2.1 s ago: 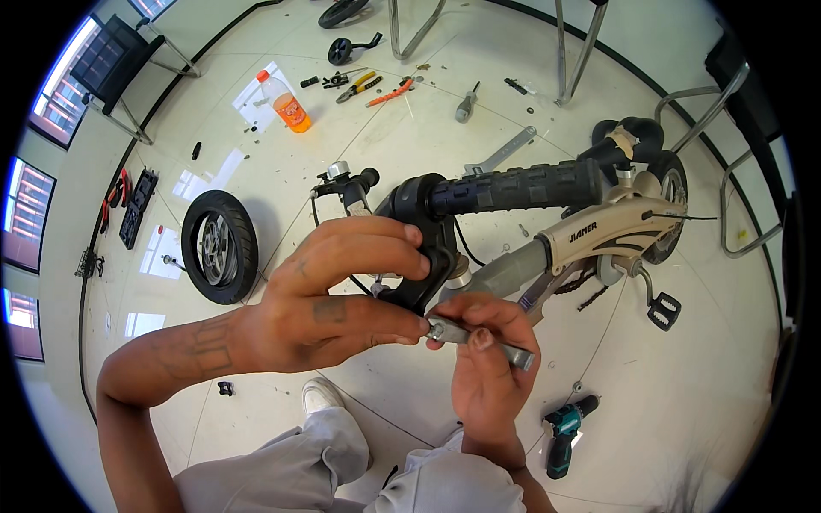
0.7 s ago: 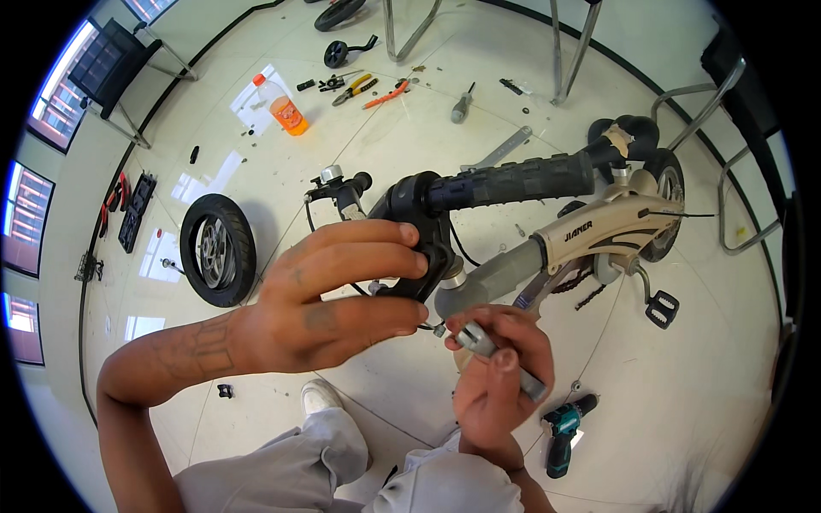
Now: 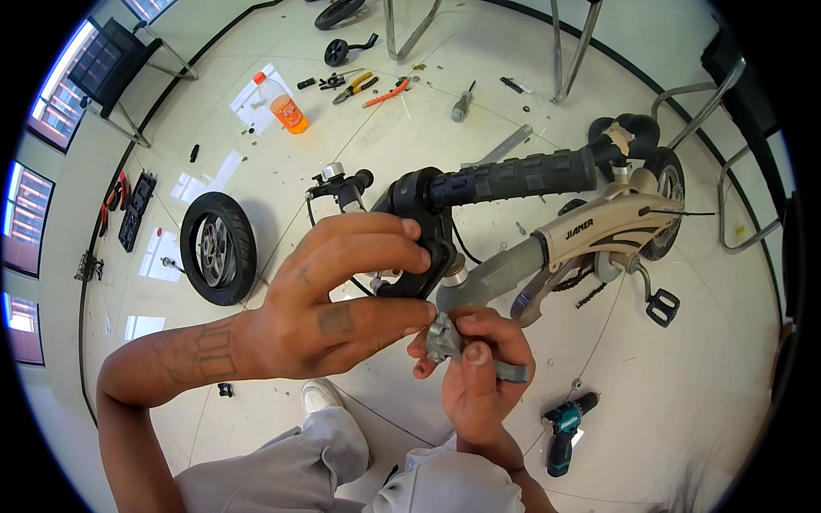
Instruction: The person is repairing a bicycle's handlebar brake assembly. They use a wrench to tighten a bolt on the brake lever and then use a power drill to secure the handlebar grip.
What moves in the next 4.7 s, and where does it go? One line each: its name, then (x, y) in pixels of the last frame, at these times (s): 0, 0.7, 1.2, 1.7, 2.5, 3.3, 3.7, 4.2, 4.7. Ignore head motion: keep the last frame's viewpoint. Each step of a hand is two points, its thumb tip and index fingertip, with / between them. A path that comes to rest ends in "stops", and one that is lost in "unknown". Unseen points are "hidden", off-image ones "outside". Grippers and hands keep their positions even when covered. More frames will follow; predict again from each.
silver brake lever: (464, 351) (469, 346) (464, 347) (466, 336) (487, 352) (476, 338) (476, 341) (464, 339) (462, 345)
left hand: (404, 325)/(416, 313) (398, 325)/(416, 313) (389, 323)/(402, 316) (393, 325)/(398, 314) (409, 343)/(431, 321) (404, 346)/(427, 318) (413, 346)/(433, 304) (407, 340)/(422, 311) (409, 341)/(399, 302)
right hand: (476, 351)/(459, 319) (461, 336)/(450, 318) (453, 341)/(448, 319) (464, 331)/(446, 314) (449, 327)/(444, 309) (459, 329)/(443, 309) (469, 337)/(454, 310) (461, 332)/(441, 307) (435, 341)/(441, 314)

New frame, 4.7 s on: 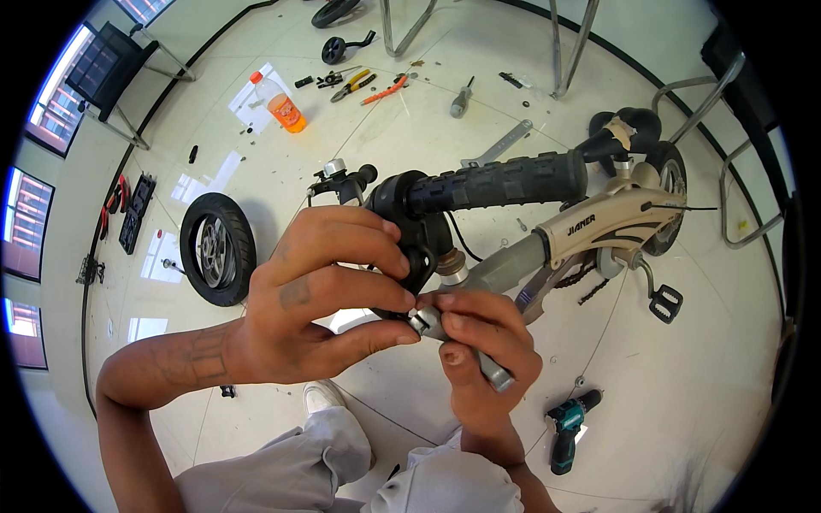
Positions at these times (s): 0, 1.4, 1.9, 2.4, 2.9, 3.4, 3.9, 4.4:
silver brake lever: (462, 346) (468, 349) (452, 368) (460, 371) (450, 383) (453, 381) (465, 377) (480, 389)
beige children's bicycle: (543, 242) (530, 250) (526, 252) (528, 251) (521, 249) (509, 250) (496, 251) (504, 245)
left hand: (408, 342)/(396, 303) (391, 340)/(396, 315) (382, 334)/(382, 312) (372, 320)/(387, 324) (384, 336)/(373, 312) (368, 328)/(362, 319) (381, 331)/(369, 331) (383, 330)/(388, 330)
right hand: (434, 342)/(440, 314) (408, 336)/(476, 303) (391, 350)/(434, 329) (390, 355)/(426, 331) (399, 342)/(418, 347) (409, 350)/(413, 346) (413, 355)/(414, 350) (414, 363)/(434, 359)

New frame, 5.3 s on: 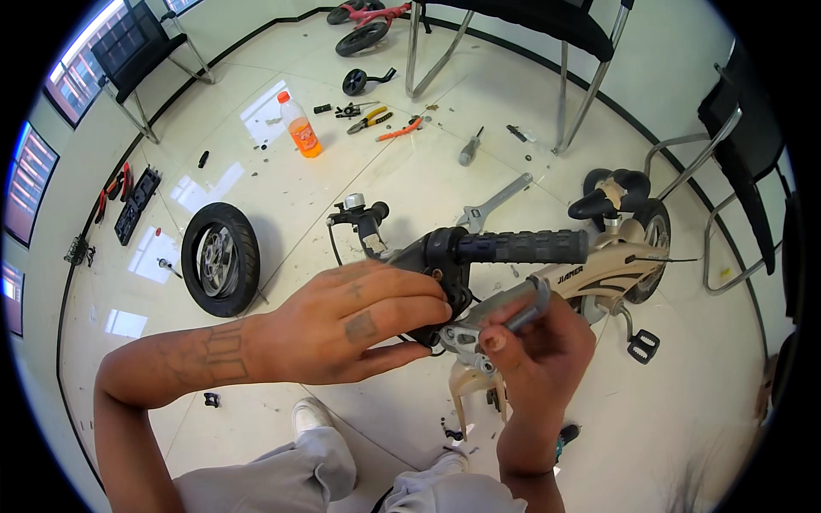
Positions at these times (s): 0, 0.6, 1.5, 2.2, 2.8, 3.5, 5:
silver brake lever: (503, 326) (510, 312) (491, 334) (508, 325) (512, 321) (491, 303) (491, 319)
beige children's bicycle: (544, 282) (566, 271) (542, 276) (538, 281) (547, 277) (553, 272) (529, 279)
left hand: (421, 355)/(439, 313) (424, 350)/(440, 296) (417, 350)/(429, 290) (418, 346)/(434, 284) (421, 363)/(451, 261) (434, 304)/(501, 219) (463, 286)/(497, 218)
right hand: (477, 331)/(497, 321) (483, 312)/(504, 308) (478, 340)/(502, 315) (492, 328)/(517, 328) (492, 323)/(527, 324) (478, 307)/(499, 287) (510, 332)/(537, 297)

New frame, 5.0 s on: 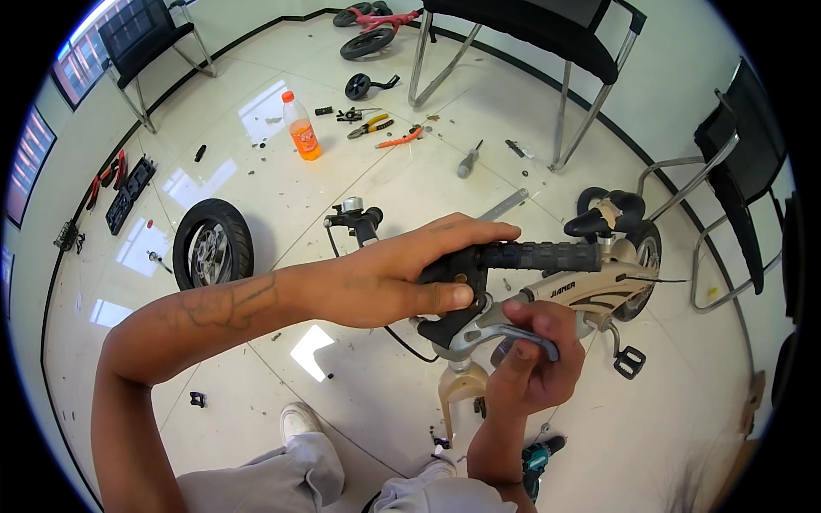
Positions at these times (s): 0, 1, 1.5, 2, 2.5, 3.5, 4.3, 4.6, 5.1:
silver brake lever: (498, 332) (533, 334) (523, 348) (499, 351) (478, 293) (461, 308) (526, 336) (524, 317) (511, 315)
beige children's bicycle: (534, 295) (531, 260) (510, 249) (528, 308) (539, 329) (518, 337) (537, 308) (519, 280) (518, 255)
small silver bolt: hidden hidden hidden hidden hidden hidden hidden (571, 328) (531, 275)
left hand: (473, 300)/(505, 236) (478, 291)/(506, 232) (475, 316)/(491, 246) (428, 390)/(453, 315) (424, 353)/(441, 235) (414, 368)/(416, 206) (469, 382)/(485, 277) (478, 357)/(477, 251) (506, 348)/(493, 250)
right hand: (516, 344)/(540, 312) (505, 337)/(556, 319) (495, 351)/(562, 327) (528, 398)/(553, 347) (421, 452)/(425, 445) (410, 452)/(414, 446) (463, 435)/(476, 429) (566, 334)/(582, 321) (531, 281)/(547, 272)

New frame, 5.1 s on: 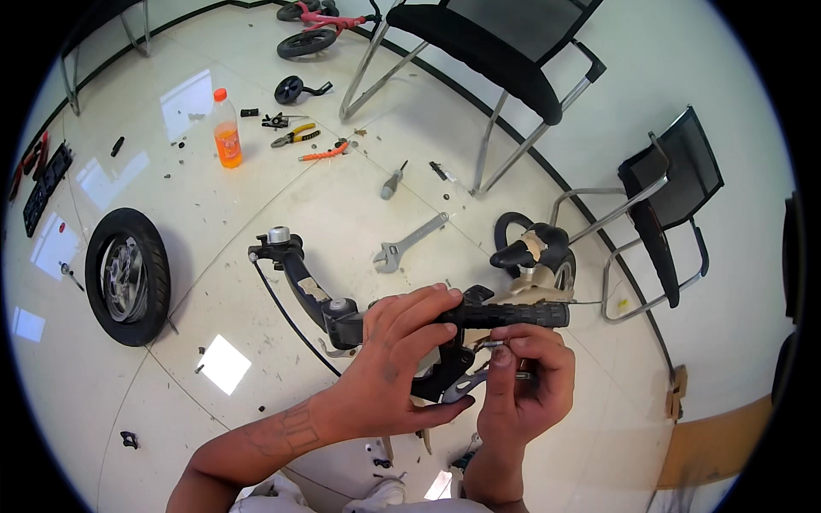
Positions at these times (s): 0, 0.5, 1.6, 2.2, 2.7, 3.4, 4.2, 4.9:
silver brake lever: (472, 380) (476, 380) (476, 381) (471, 382) (475, 382) (475, 383) (465, 375) (447, 373)
beige children's bicycle: (477, 321) (477, 320) (482, 329) (483, 338) (481, 333) (484, 332) (524, 367) (518, 364)
small silver bolt: (494, 344) (516, 335) (543, 338) (529, 378) (522, 352) (511, 353) hidden hidden
left hand: (460, 402)/(462, 325) (464, 402)/(461, 327) (456, 400)/(472, 330) (448, 402)/(462, 335) (463, 404)/(473, 328) (451, 409)/(472, 308) (457, 410)/(445, 290) (433, 411)/(446, 350)
right hand: (492, 348)/(512, 343) (512, 341)/(534, 340) (528, 355)/(554, 357) (542, 384)/(551, 364) (534, 347)/(550, 337) (524, 347)/(530, 325) (320, 450)/(326, 448) (458, 490)/(486, 473)

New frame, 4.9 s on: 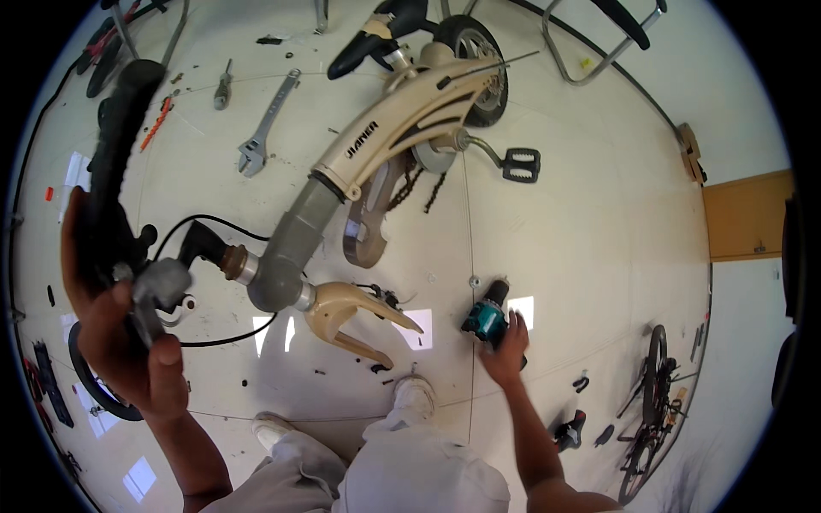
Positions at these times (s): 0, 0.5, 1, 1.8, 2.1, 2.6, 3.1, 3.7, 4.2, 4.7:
silver brake lever: (159, 290) (172, 343) (222, 325) (213, 326) (244, 302) (179, 332) (167, 340) (181, 322) stops
beige children's bicycle: (330, 183) (296, 173) (207, 197) (170, 236) (200, 234) (159, 232) (141, 251) (148, 240) (153, 235) (151, 242)
silver adjustable wrench: (268, 122) (268, 122) (268, 122) (276, 144) (277, 128) (376, 208) (353, 213) (429, 231) (478, 330) (478, 348)
left hand: (172, 351)/(126, 269) (184, 377)/(136, 326) (221, 353)/(157, 317) (235, 359)/(160, 302) (233, 347)/(199, 297) (221, 353)/(75, 267) (218, 362)/(78, 269) (232, 347)/(99, 257) (225, 361)/(107, 266) (226, 374)/(101, 247)
right hand: (490, 344)/(510, 313) (495, 347)/(506, 328) (269, 134)/(254, 123) (257, 166)/(260, 165) (271, 153)/(274, 146) (354, 247)/(364, 249) (296, 261)/(283, 246) (410, 253)/(405, 250) (473, 345)/(480, 335) (473, 364)/(486, 356)

